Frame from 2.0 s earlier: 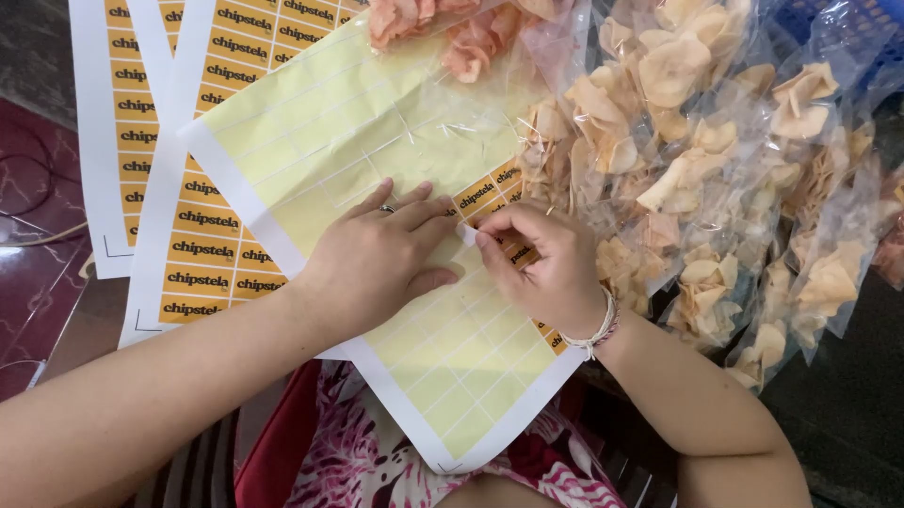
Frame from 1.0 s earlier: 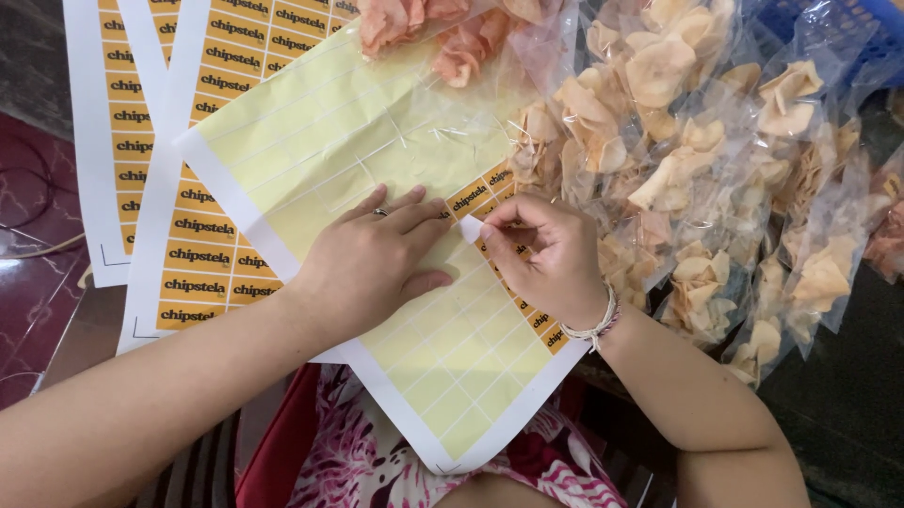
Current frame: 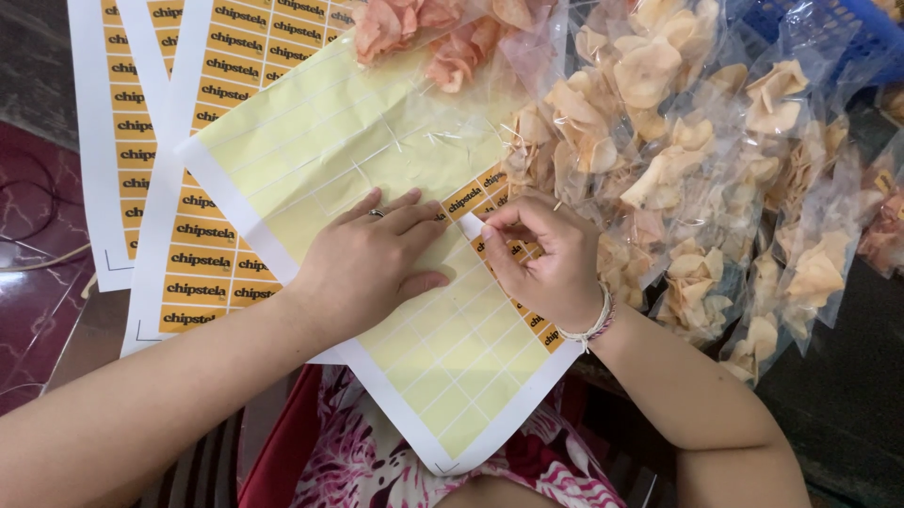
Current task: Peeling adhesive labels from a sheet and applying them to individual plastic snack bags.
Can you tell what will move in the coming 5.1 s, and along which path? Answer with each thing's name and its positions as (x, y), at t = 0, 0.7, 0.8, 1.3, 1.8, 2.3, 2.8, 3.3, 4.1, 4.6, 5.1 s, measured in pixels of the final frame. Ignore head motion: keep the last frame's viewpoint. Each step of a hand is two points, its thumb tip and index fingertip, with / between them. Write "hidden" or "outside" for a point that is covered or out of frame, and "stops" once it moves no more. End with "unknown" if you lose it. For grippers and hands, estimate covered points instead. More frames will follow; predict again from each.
orange chipstela label: (482, 223) (483, 239) (486, 239) (490, 236) (551, 272) (677, 270) (705, 289) (718, 280) (794, 264) (859, 250) (819, 247)
clear bag of pale chips: (582, 120) (582, 120) (582, 120) (582, 120) (582, 120) (582, 120) (582, 120) (599, 114) (704, 185) (717, 197) (719, 230)
left hand: (444, 279)/(437, 228) (471, 268)/(463, 246) (468, 263)/(465, 242) (467, 249)/(468, 242) (489, 284)/(497, 260) (541, 257)/(551, 219) (608, 121)/(532, 84) (623, 145)/(601, 110) (723, 222)/(733, 185) (755, 244)/(740, 195) (731, 244)/(710, 253)
right hand: (489, 222)/(492, 238) (489, 260)/(491, 256) (490, 253)/(496, 257) (524, 246)/(526, 210) (573, 259)/(570, 267) (702, 273)/(696, 268) (733, 291)/(730, 290) (743, 282)/(739, 281) (816, 267)/(813, 261) (888, 254)/(865, 245) (853, 254)/(833, 245)

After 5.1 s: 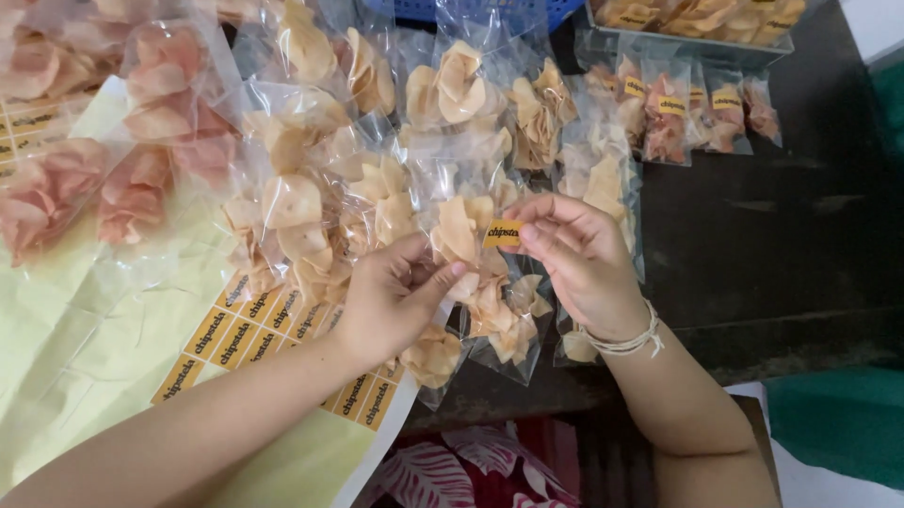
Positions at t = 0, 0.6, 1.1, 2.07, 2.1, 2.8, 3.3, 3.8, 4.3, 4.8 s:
orange chipstela label: (503, 233) (498, 245) (465, 278) (462, 279) (462, 279) (459, 277) stops
clear bag of pale chips: (463, 234) (458, 247) (459, 264) stops
left hand: (450, 258)/(441, 273) (461, 263)/(442, 280) (461, 281)/(445, 283) (464, 295)/(461, 269) (464, 295)/(460, 270) (455, 289)/(457, 248) (448, 280)/(455, 250) (445, 278)/(461, 245) (442, 273)/(458, 271) (435, 268)/(449, 232)
right hand: (526, 228)/(518, 222) (501, 257)/(508, 235) (484, 272)/(489, 266) (479, 275)/(485, 271) (480, 275)/(486, 271) (478, 274)/(485, 270) (477, 276)/(482, 270) (476, 273)/(485, 267) (475, 277)/(485, 271) (468, 281)/(502, 216)

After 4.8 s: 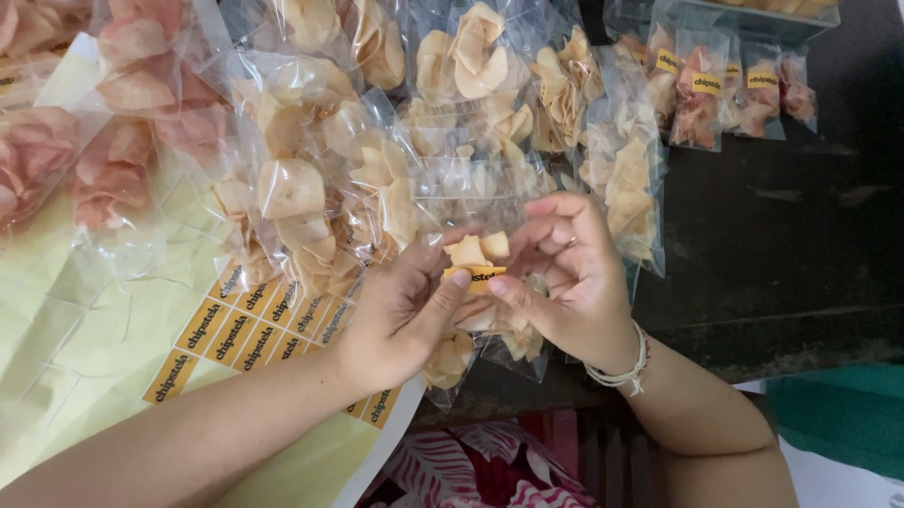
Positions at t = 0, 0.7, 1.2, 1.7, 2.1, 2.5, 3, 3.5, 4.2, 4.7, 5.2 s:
left hand: (456, 268)/(472, 227) (482, 288)/(485, 230) (489, 278)/(491, 231) (476, 275)/(470, 207) (445, 264)/(450, 202) (430, 260)/(446, 206) (466, 272)/(462, 222) (464, 270)/(457, 220) (473, 275)/(463, 209) (440, 269)/(453, 217) (447, 270)/(459, 214)
right hand: (492, 281)/(531, 208) (497, 265)/(504, 243) (498, 267)/(497, 234) (489, 274)/(495, 242) (495, 264)/(499, 237) (495, 267)/(499, 240) (481, 283)/(484, 247) (491, 268)/(493, 263) (491, 259)/(496, 262) (492, 265)/(495, 263) (489, 269)/(489, 257)

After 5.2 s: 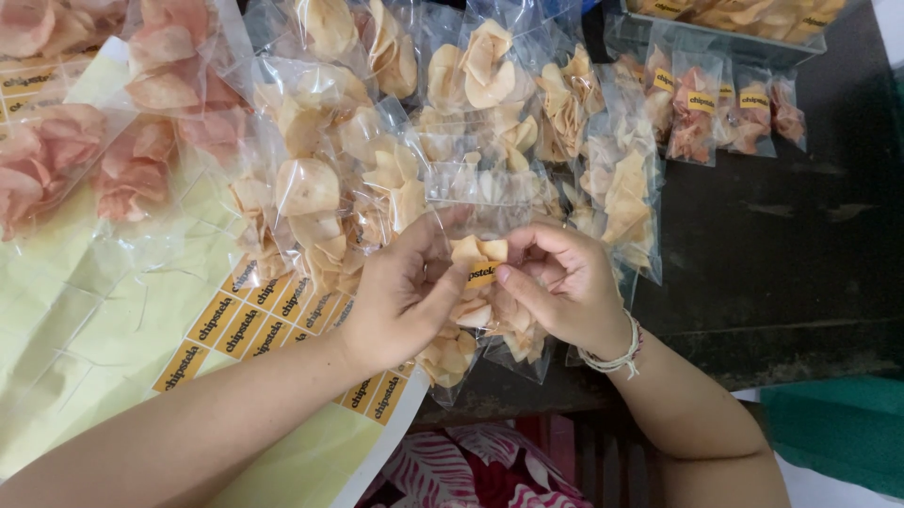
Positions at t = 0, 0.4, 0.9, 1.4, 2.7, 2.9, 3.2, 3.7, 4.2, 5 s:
orange chipstela label: (476, 272) (474, 273) (475, 272) (474, 272) (458, 297) (448, 321) (442, 334) (427, 349) (422, 348) (410, 382)
clear bag of pale chips: (477, 265) (475, 265) (476, 265) (475, 265) (456, 287) (446, 305) (440, 320) (426, 334) (423, 336) (408, 370)
left hand: (457, 268)/(469, 215) (472, 266)/(474, 222) (455, 262)/(471, 226) (443, 260)/(470, 221) (453, 310)/(435, 245) (462, 351)/(435, 251) (449, 351)/(423, 283) (417, 368)/(409, 295) (427, 358)/(414, 295) (388, 402)/(396, 338)
right hand: (496, 268)/(496, 257) (491, 267)/(496, 264) (492, 263)/(501, 266) (500, 260)/(502, 259) (475, 303)/(479, 304) (469, 317)/(467, 314) (453, 349)/(461, 321) (434, 358)/(449, 349) (447, 349)/(456, 345) (431, 372)/(447, 381)

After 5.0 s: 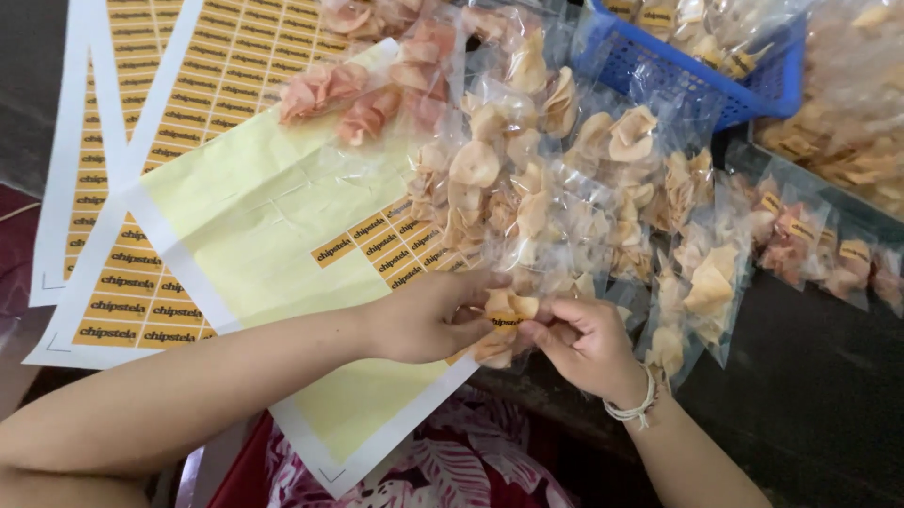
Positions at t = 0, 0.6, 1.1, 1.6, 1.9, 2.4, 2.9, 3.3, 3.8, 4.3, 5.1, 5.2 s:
orange chipstela label: (506, 320) (674, 208) outside outside (635, 4) (633, 10) outside outside outside outside (628, 21) (628, 21)
clear bag of pale chips: (508, 310) (650, 218) outside outside outside outside outside outside outside outside (634, 2) (634, 2)
left hand: (489, 323)/(506, 286) (411, 259)/(438, 242) (413, 280)/(425, 243) (423, 281)/(447, 237) (472, 245)/(478, 206) (626, 100)/(639, 39) (670, 72)/(617, 55) (677, 73)/(641, 21) (670, 75)/(633, 33) (675, 69)/(656, 16) (451, 272)/(477, 217) (411, 299)/(432, 239)
right hand: (527, 318)/(532, 334) (675, 228)/(664, 240) outside outside (648, 7)/(661, 20) (653, 19)/(664, 30) (639, 29)/(648, 39) (646, 21)/(630, 22) (650, 22)/(624, 25) (661, 14)/(642, 12) (658, 17)/outside (646, 17)/outside

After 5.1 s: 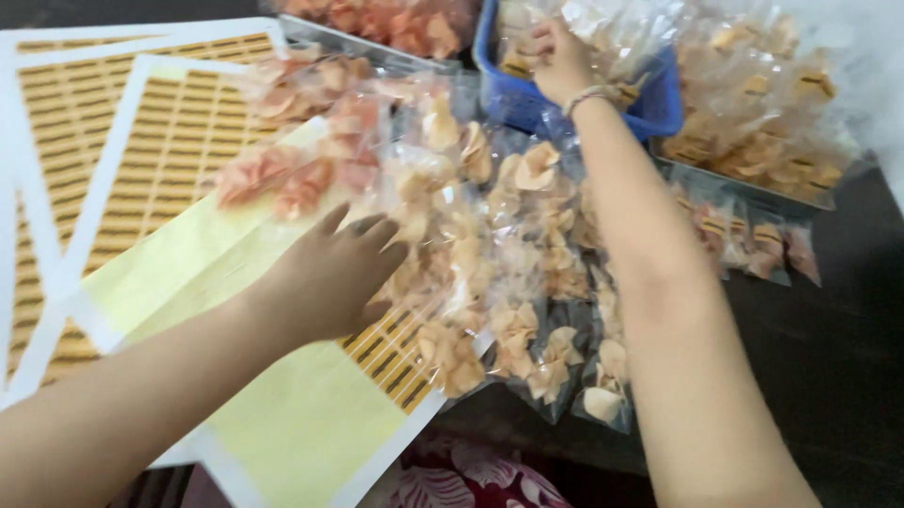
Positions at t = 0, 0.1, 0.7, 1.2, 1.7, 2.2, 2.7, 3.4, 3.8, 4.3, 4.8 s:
left hand: (384, 311)/(398, 256) (349, 344)/(360, 284) (268, 367)/(262, 322) (269, 345)/(264, 315) (249, 353)/(247, 310) (251, 348)/(246, 300) (252, 343)/(253, 306) (259, 390)/(222, 307) (258, 397)/(235, 313) (263, 393)/(240, 333) (271, 378)/(247, 346)
right hand: (540, 58)/(533, 38) (527, 60)/(531, 37) (319, 285)/(303, 244) (287, 353)/(270, 317) (246, 346)/(245, 299) (230, 346)/(234, 294) (247, 336)/(246, 299) (232, 355)/(241, 311) (239, 372)/(249, 317) (248, 372)/(251, 334) (249, 370)/(245, 346)

